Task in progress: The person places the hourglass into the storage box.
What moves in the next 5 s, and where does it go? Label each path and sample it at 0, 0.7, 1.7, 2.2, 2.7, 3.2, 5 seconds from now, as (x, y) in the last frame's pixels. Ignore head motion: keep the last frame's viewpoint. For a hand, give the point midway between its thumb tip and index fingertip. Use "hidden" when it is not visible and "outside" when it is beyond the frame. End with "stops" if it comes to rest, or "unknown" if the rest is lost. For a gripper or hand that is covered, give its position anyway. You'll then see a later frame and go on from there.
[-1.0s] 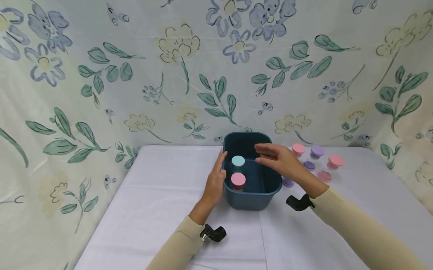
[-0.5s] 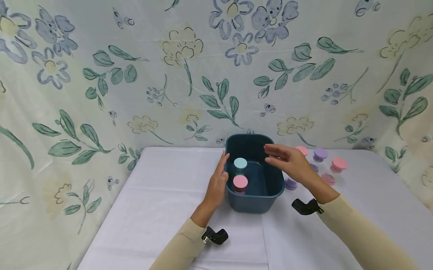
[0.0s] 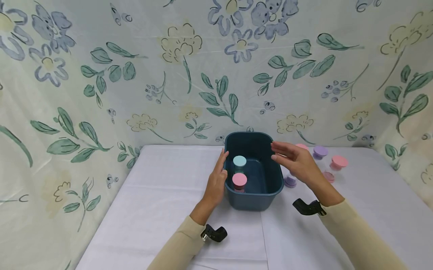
right hand: (277, 150) (293, 146) (322, 143) (337, 142) (350, 149) (350, 151) (344, 160)

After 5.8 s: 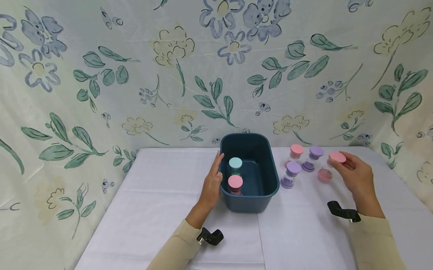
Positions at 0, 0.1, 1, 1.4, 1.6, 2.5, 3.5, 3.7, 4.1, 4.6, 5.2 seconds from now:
pink hourglass: (331, 167) (331, 166) (331, 161) (325, 160) (323, 159) (309, 148) (280, 140) (275, 140) (267, 140) (256, 140) (244, 138)
right hand: (341, 156) (340, 155) (343, 150) (336, 149) (333, 147) (319, 137) (285, 131) (281, 131) (271, 131) (260, 131) (251, 131)

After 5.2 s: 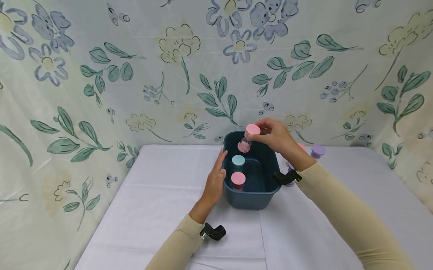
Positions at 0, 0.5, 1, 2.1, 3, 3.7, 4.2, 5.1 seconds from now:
pink hourglass: (248, 138) (241, 140) (238, 145) (241, 148) (241, 152) stops
right hand: (255, 131) (249, 134) (245, 138) (246, 144) (245, 149) (246, 149) (246, 149) (245, 140)

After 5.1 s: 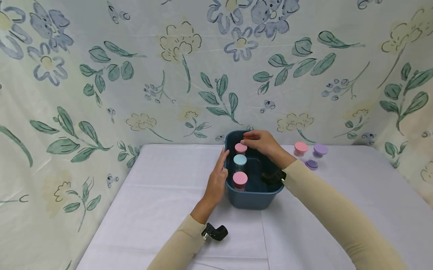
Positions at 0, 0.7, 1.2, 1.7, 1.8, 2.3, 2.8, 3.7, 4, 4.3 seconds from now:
right hand: (247, 139) (253, 133) (261, 132) (269, 134) (271, 134) (277, 139) (288, 142) (301, 152) (306, 154) (306, 158)

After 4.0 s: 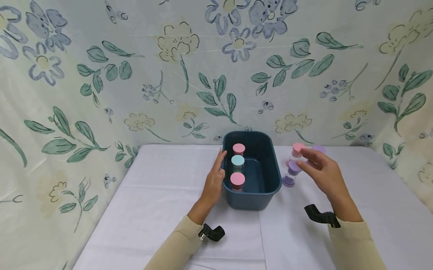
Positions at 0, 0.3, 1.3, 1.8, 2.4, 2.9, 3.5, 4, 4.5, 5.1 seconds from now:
right hand: (304, 155) (304, 158) (301, 164) (299, 167) (298, 168) (299, 167) (298, 167) (299, 165) (301, 162) (302, 158)

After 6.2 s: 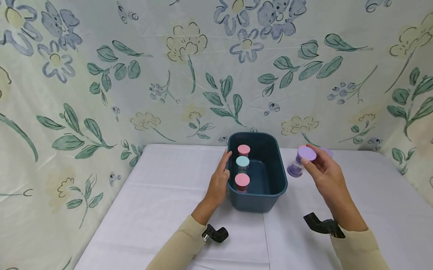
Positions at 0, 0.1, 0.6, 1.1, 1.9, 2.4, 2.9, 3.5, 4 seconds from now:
purple hourglass: (301, 162) (302, 161) (301, 160) (287, 165) (275, 173) (270, 177) (266, 180) (266, 181) (263, 183)
right hand: (309, 152) (310, 151) (310, 151) (296, 157) (280, 165) (276, 170) (270, 174) (270, 174) (267, 178)

